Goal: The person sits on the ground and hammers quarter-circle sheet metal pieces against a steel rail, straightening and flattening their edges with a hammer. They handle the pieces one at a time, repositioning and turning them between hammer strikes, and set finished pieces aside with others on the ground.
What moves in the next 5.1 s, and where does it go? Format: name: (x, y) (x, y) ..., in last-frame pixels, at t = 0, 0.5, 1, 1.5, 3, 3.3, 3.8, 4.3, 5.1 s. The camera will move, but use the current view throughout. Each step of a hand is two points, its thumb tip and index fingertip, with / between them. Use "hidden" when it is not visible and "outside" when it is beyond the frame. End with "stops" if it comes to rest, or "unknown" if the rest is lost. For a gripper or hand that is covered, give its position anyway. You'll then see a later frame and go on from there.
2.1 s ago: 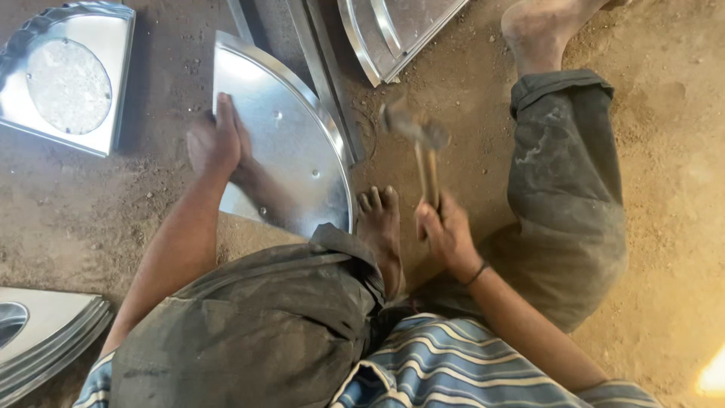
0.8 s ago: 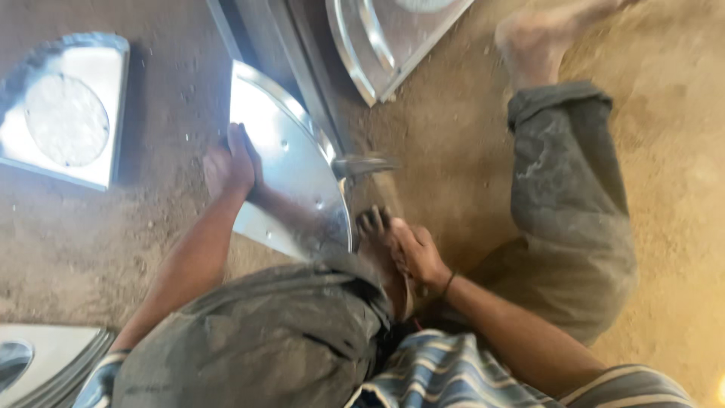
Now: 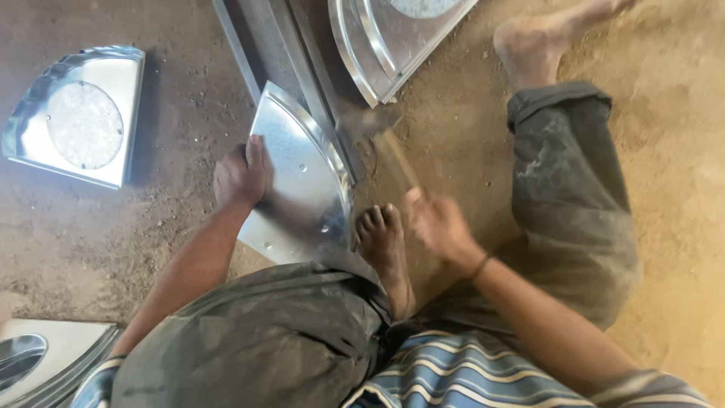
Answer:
hammer with wooden handle: (391, 153) (498, 148) (380, 185) (397, 148) (390, 165) (388, 181) (402, 167) (455, 157) (498, 135)
quarter-circle sheet metal piece: (297, 181) (299, 186) (290, 179) (296, 190) (294, 190) (303, 205) (296, 197) (299, 199) (303, 211)
left hand: (259, 138)/(251, 148) (252, 141)/(247, 167) (251, 139)/(248, 149) (267, 147)/(255, 160) (263, 153)/(257, 162) (277, 166)/(272, 175) (266, 158)/(259, 173) (261, 155)/(254, 171) (280, 167)/(268, 181)
right hand: (430, 197)/(421, 207) (467, 207)/(441, 231) (412, 213)/(412, 244) (428, 198)/(420, 212) (415, 212)/(413, 238) (429, 218)/(423, 233) (420, 203)/(413, 229) (440, 209)/(417, 238) (465, 202)/(441, 225)

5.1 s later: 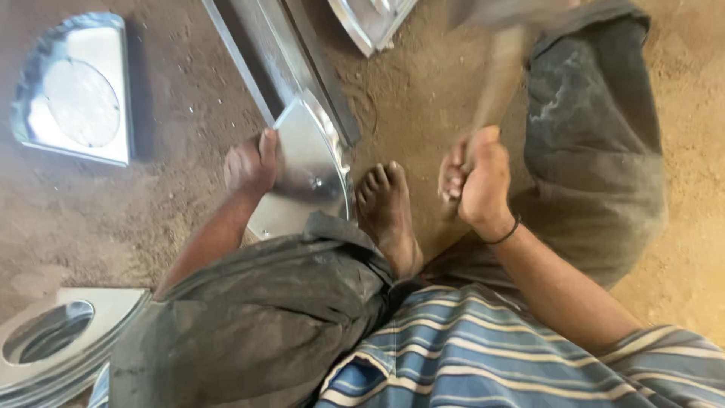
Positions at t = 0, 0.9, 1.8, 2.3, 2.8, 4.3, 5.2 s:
hammer with wooden handle: (500, 70) (405, 140) (511, 108) (431, 163) (428, 147) (420, 167) (340, 178)
quarter-circle sheet metal piece: (304, 172) (302, 177) (273, 158) (297, 165) (256, 162) (212, 83) (208, 85)
left hand: (273, 128)/(266, 144) (278, 144)/(269, 145) (247, 124)/(210, 127) (257, 149)/(203, 136) (271, 96)/(239, 108) (172, 102)/(170, 113) (163, 97)/(163, 112)
right hand: (464, 149)/(441, 176) (419, 172)/(409, 193) (473, 180)/(446, 197) (461, 210)/(442, 227) (441, 200)/(440, 219) (423, 217)/(441, 211) (374, 208)/(387, 189)

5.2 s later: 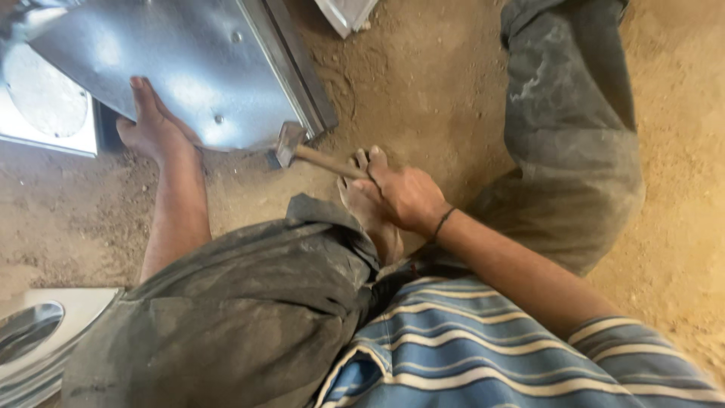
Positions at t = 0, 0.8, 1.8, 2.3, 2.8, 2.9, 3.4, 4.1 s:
hammer with wooden handle: (321, 160) (349, 149) (436, 119) (457, 123) (438, 121) (411, 110) (368, 115) (390, 119)
quarter-circle sheet metal piece: (181, 66) (179, 69) (200, 72) (218, 58) (240, 41) (235, 42) (222, 53) (257, 46)
left hand: (131, 76)/(134, 94) (135, 85)/(135, 102) (264, 139)/(274, 125) unknown
right hand: (355, 190)/(369, 171) (381, 185)/(390, 185) (430, 153)/(436, 165) (442, 141)/(442, 151) (411, 146)/(418, 148) (391, 144)/(399, 142) (371, 154)/(376, 142) (387, 176)/(388, 164)

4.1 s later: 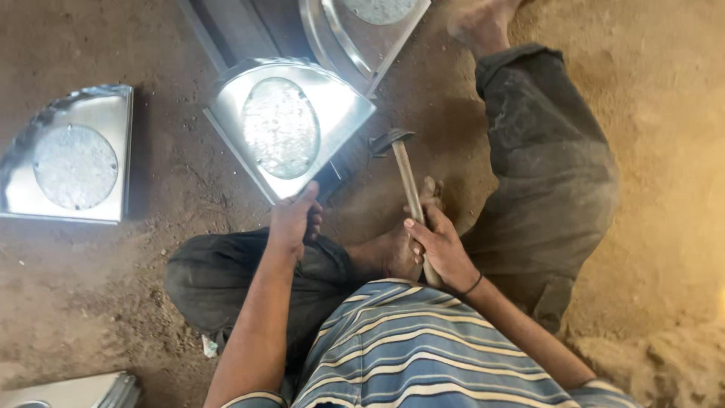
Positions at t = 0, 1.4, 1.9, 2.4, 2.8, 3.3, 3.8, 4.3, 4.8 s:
hammer with wooden handle: (406, 176) (279, 168) (310, 164) (289, 185) (276, 189) (277, 200) (305, 167) (237, 200) (212, 200)
quarter-circle sheet metal piece: (285, 127) (220, 208) (221, 210) (218, 213) (209, 217) (209, 217) (207, 224) (205, 225) (202, 229)
left hand: (304, 178)/(312, 197) (215, 206)/(202, 208) (208, 210)/(199, 209) (204, 214)/(193, 214) (200, 218)/(191, 218) (195, 217)/(188, 220) (191, 218)/(186, 224) (195, 221)/(189, 226) (197, 226)/(187, 226)
right hand: (409, 224)/(406, 215) (324, 222)/(321, 213) (327, 218)/(322, 235) (314, 228)/(319, 243) (305, 237)/(312, 250) (301, 233)/(308, 248) (309, 223)/(311, 238) (309, 234)/(324, 223) (291, 232)/(313, 216)

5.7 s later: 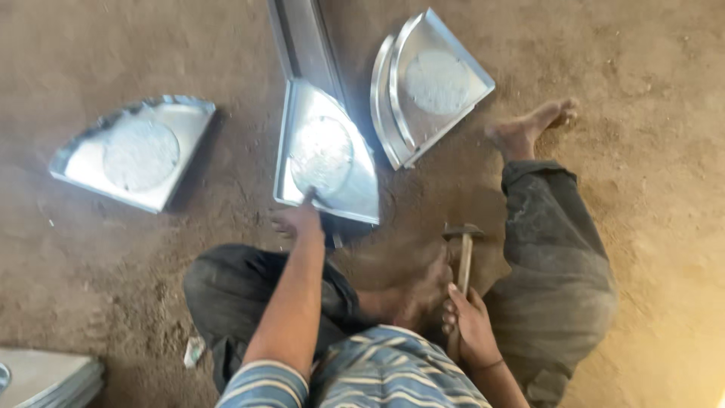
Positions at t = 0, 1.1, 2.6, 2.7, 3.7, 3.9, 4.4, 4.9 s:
hammer with wooden handle: (466, 261) (503, 181) (498, 202) (410, 205) (388, 193) (488, 154) (496, 139) (425, 195)
quarter-circle sheet metal piece: (323, 156) (336, 218) (312, 192) (317, 191) (348, 213) (327, 199) (334, 204) (324, 194)
left hand: (311, 184)/(272, 213) (304, 215)/(294, 209) (284, 202)/(275, 197) (287, 202)/(279, 197) (312, 211)/(306, 207) (301, 210)/(294, 204) (305, 209)/(298, 205) (297, 208)/(290, 205)
right hand: (451, 286)/(453, 293) (463, 209)/(468, 210) (443, 226)/(447, 234) (423, 235)/(433, 240) (416, 226)/(431, 221) (448, 201)/(460, 205) (452, 188)/(464, 194) (432, 230)/(442, 232)

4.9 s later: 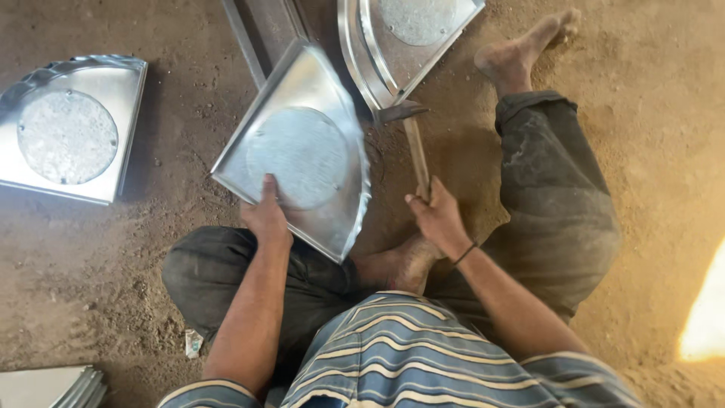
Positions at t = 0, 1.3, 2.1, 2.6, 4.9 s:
hammer with wooden handle: (413, 145) (410, 182) (439, 172) (459, 165) (490, 204)
quarter-circle sheet metal piece: (297, 156) (291, 146) (303, 131) (319, 133) (313, 102)
left hand: (269, 177)/(260, 174) (274, 172)/(272, 181) (273, 162)/(270, 176) (277, 156)/(258, 171) (322, 150)/(321, 148)
right hand: (425, 184)/(436, 185) (428, 221)/(430, 217) (387, 191)/(390, 187) (414, 198)/(416, 191) (479, 259)/(479, 261)

